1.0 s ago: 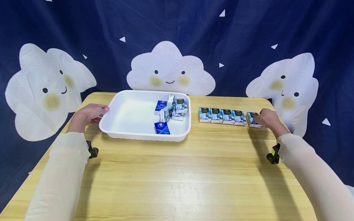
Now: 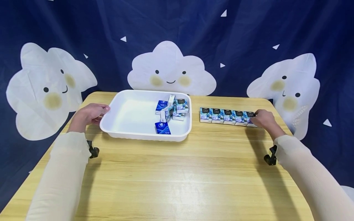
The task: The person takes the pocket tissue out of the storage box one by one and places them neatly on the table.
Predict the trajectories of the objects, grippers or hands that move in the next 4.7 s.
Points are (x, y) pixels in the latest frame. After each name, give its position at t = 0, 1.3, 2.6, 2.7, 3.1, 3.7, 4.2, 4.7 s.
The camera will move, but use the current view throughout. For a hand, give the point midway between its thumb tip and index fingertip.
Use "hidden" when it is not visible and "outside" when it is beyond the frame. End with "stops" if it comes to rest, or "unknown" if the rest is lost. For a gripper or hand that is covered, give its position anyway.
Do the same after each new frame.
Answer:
right hand: (255, 119) (256, 115) (226, 105) (224, 102) (211, 100) (191, 100) (174, 102) (163, 107)

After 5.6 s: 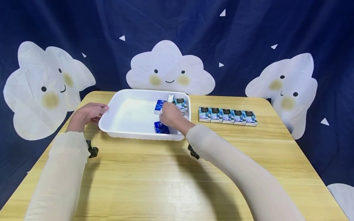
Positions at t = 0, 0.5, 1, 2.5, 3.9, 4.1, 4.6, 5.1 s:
teal floral tissue pack: (163, 114) (165, 111) (167, 109) (199, 104) (199, 128) stops
right hand: (162, 109) (164, 115) (168, 108) (199, 104) (201, 132) (202, 127) (204, 130) (201, 127)

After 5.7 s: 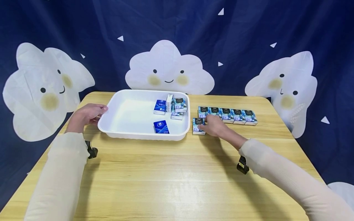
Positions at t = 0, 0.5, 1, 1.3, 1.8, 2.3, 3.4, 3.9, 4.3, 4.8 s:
right hand: (201, 124) (201, 125) (201, 119) (196, 112) (178, 109) (161, 117) (155, 127) (156, 127) (157, 127) (157, 121)

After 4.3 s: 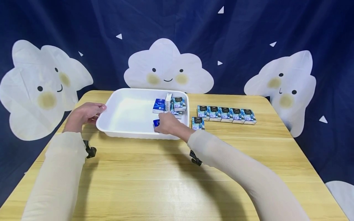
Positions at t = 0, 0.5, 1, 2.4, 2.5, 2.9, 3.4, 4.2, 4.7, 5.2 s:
dark blue tissue pack: (159, 125) (160, 121) (168, 112) (210, 120) (211, 121) (212, 126) stops
right hand: (156, 126) (156, 120) (164, 110) (206, 118) (207, 119) (209, 125) (210, 120) (212, 126) stops

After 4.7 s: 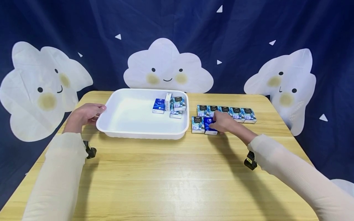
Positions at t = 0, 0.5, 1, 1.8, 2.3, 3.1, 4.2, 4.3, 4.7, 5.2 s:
teal floral tissue pack: (179, 103) (179, 103) (179, 103) (179, 103) (179, 103) (178, 103) hidden hidden (173, 113) (174, 108)
right hand: (211, 124) (212, 123) (211, 120) (199, 108) (182, 107) (173, 106) (169, 115) (169, 112) (172, 108) (169, 109)

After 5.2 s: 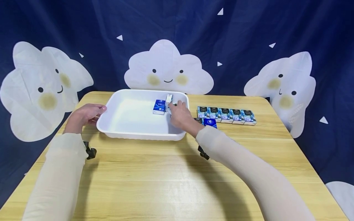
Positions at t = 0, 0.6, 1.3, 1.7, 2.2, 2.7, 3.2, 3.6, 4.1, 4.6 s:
teal floral tissue pack: (174, 109) (173, 111) (172, 112) (171, 112) (169, 109) (177, 103) (197, 102) (211, 109) (222, 120) (223, 126)
right hand: (170, 110) (168, 112) (170, 113) (168, 113) (168, 108) (176, 101) (195, 99) (210, 105) (220, 116) (220, 121)

